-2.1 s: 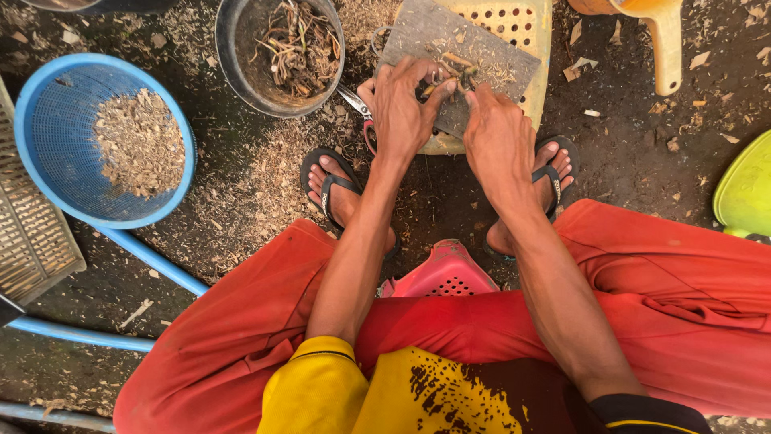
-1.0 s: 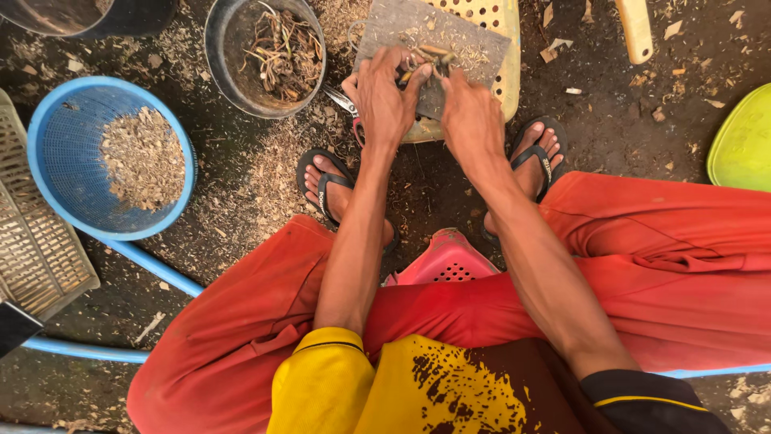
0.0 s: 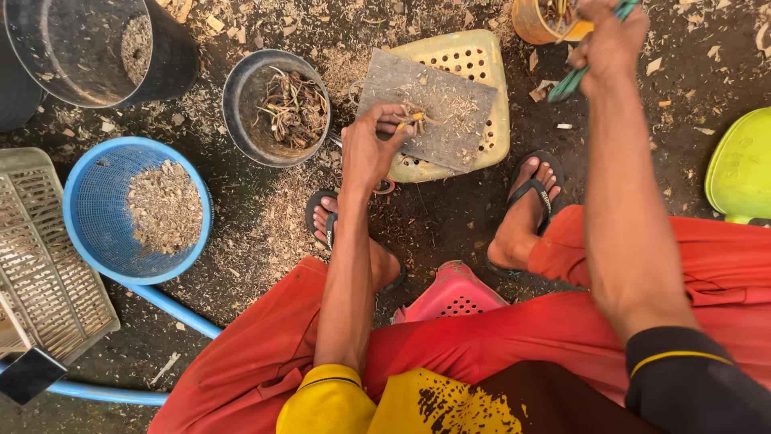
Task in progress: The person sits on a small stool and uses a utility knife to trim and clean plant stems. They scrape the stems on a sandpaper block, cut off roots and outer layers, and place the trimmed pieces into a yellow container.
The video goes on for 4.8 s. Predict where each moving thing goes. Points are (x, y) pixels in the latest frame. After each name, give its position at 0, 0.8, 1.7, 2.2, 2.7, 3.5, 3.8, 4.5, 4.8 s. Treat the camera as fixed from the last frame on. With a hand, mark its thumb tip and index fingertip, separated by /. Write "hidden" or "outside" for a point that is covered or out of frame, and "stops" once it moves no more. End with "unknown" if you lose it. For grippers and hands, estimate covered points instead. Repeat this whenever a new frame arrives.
green utility knife: (587, 60) (435, 131) (436, 141) (437, 138) (434, 136) (434, 128) (468, 130) (482, 101) (482, 95)
plant stem with roots: (413, 119) (417, 114) (419, 115) (417, 117) (422, 116) (423, 113) (431, 111) (442, 101) (448, 92)
left hand: (411, 130)/(402, 110) (414, 117)/(407, 117) (413, 119)/(407, 119) (423, 127)/(405, 118) (418, 124)/(409, 122) (421, 123)/(409, 120) (417, 124)/(406, 115) (435, 118)/(426, 91) (443, 114)/(432, 87)
right hand: outside (435, 144)/(433, 140) (435, 150)/(437, 127) (436, 149)/(438, 122) (432, 145)/(439, 122) (434, 141)/(438, 118) (446, 136)/(460, 129) (457, 100)/(460, 96) (457, 97)/(466, 91)

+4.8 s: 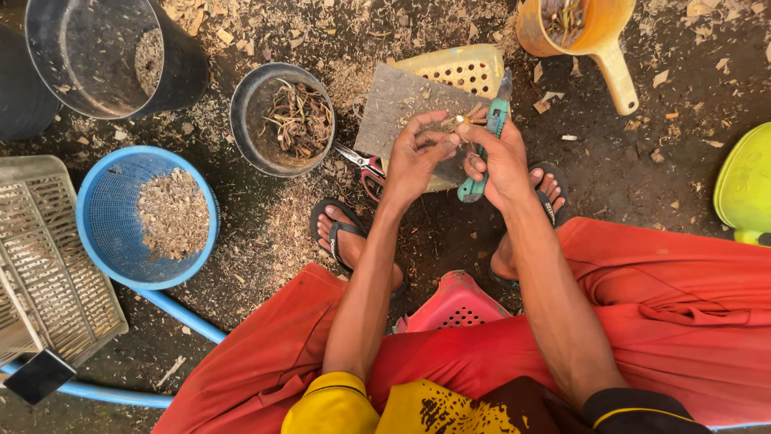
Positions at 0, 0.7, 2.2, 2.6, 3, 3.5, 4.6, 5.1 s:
green utility knife: (493, 127) (611, 73) hidden hidden (525, 153) (535, 126) (520, 134) (502, 159)
plant stem with roots: (459, 121) (567, 13) hidden hidden hidden hidden hidden hidden
plant stem with roots: hidden hidden (309, 94) (390, 102) (417, 111) (449, 128) (435, 119) (440, 126)
left hand: (454, 142)/(443, 114) (420, 121)/(407, 98) (300, 106)/(296, 88) (374, 111)/(376, 84) (401, 118)/(412, 89) (440, 136)/(432, 111) (434, 132)/(425, 115) (440, 139)/(431, 124)
right hand: (468, 128)/(477, 122) (601, 20)/(630, 20) (471, 202)/(500, 169) (511, 178)/(558, 144) (475, 164)/(514, 113) (486, 133)/(517, 96) (482, 132)/(499, 112) (477, 150)/(484, 144)

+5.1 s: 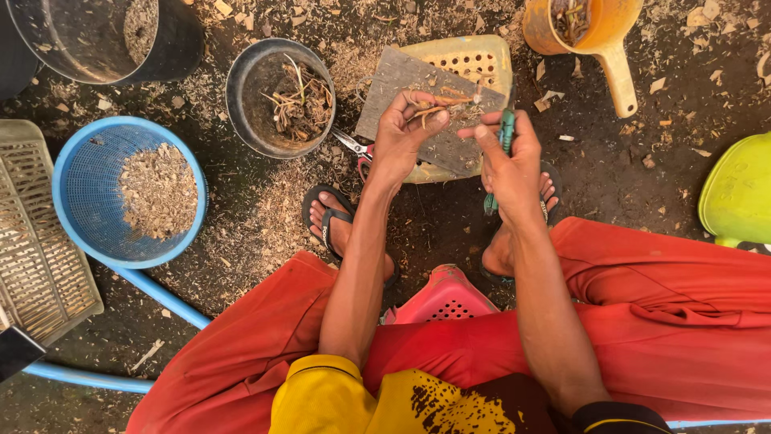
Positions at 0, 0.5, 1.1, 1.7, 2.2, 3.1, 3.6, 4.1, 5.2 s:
green utility knife: (505, 139) (541, 128) (533, 127) (469, 146) (455, 144) (450, 141) (448, 137) (457, 154) (601, 86)
plant stem with roots: (443, 105) (489, 117) (472, 117) (441, 122) stops
left hand: (443, 118)/(434, 103) (454, 145)/(464, 104) (465, 134)/(465, 113) (434, 125)/(429, 114) (434, 127)/(426, 119) (436, 125)/(428, 121) (439, 127)/(429, 121) (435, 128)/(426, 119) (442, 138)/(433, 111)
right hand: (481, 128)/(487, 124) (512, 118)/(521, 116) (519, 110)/(510, 103) (464, 154)/(468, 150) (453, 150)/(457, 132) (449, 148)/(457, 126) (447, 145)/(455, 121) (450, 156)/(458, 129) (608, 23)/(622, 22)

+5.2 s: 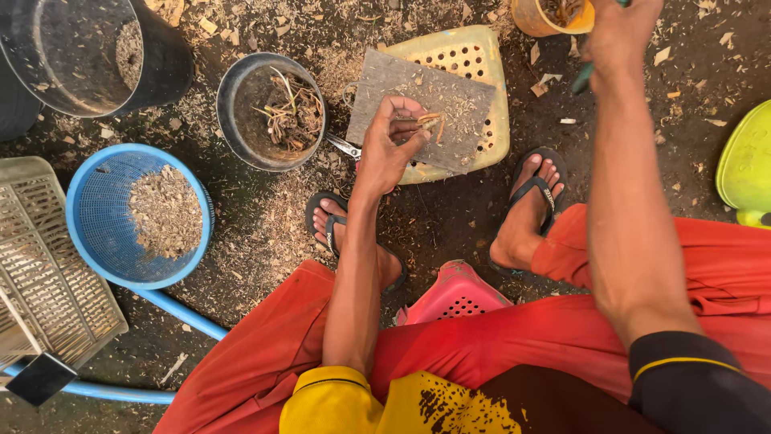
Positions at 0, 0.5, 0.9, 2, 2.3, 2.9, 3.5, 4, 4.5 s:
green utility knife: (593, 63) (496, 100) (450, 142) (446, 149) (444, 153) (451, 153) (448, 145) stops
left hand: (428, 135)/(416, 109) (426, 131)/(409, 102) (419, 129)/(407, 110) (422, 132)/(422, 113) (422, 131)/(420, 110) (414, 121)/(412, 99) (422, 131)/(423, 112) (421, 126)/(410, 114) (426, 126)/(409, 113)
right hand: outside (464, 100)/(475, 91) (442, 148)/(443, 128) (444, 159)/(442, 140) (440, 164)/(440, 141) (443, 159)/(443, 135) (443, 152)/(448, 129) stops

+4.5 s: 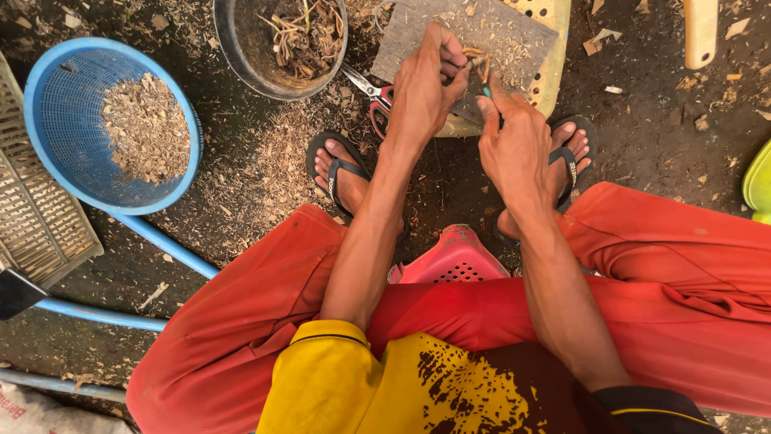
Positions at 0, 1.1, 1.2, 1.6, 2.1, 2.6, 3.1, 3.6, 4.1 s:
green utility knife: (487, 92) (529, 78) (523, 73) (553, 98) (597, 94) (641, 106) (648, 114) (664, 133) (653, 120)
plant stem with roots: (475, 59) (477, 60) (481, 60) (539, 77) (562, 92) (574, 93) (575, 101) (579, 113) (584, 98)
left hand: (468, 70)/(453, 50) (468, 70)/(459, 45) (468, 67)/(462, 44) (515, 89)/(521, 44) (545, 110)/(547, 81) (550, 109)/(553, 86) (557, 112)/(556, 71) (561, 126)/(559, 87) (560, 120)/(558, 80)
right hand: (485, 100)/(494, 72) (493, 81)/(509, 87) (492, 75)/(503, 81) (539, 86)/(536, 84) (559, 107)/(557, 94) (579, 113)/(598, 97) (568, 115)/(599, 99) (580, 126)/(626, 108) (582, 114)/(611, 100)

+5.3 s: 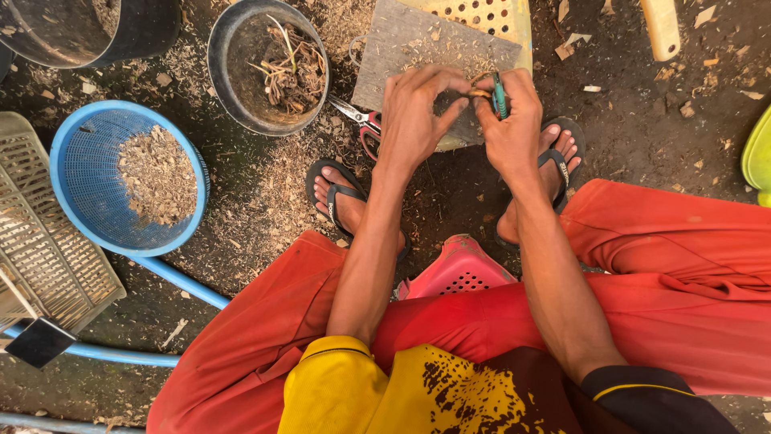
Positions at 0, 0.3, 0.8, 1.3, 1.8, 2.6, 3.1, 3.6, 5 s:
green utility knife: (500, 99) (610, 39) (512, 77) (493, 84) (511, 75) (544, 71) (460, 95) (467, 93) (457, 94)
plant stem with roots: (477, 89) (426, 92) (439, 99) (444, 91) (462, 83) (481, 79) (437, 77) (447, 71) (438, 75)
left hand: (463, 101)/(461, 86) (428, 107)/(404, 76) (441, 117)/(421, 84) (441, 100)/(432, 77) (462, 99)/(454, 66) (469, 102)/(462, 71) (437, 84)/(428, 68) (444, 83)/(435, 67) (437, 82)/(419, 70)
right hand: (477, 97)/(483, 86) outside (480, 79)/(478, 73) (456, 91)/(461, 80) (466, 94)/(479, 52) (494, 96)/(514, 53) (456, 108)/(460, 93) (445, 86)/(457, 85) (454, 98)/(456, 74)

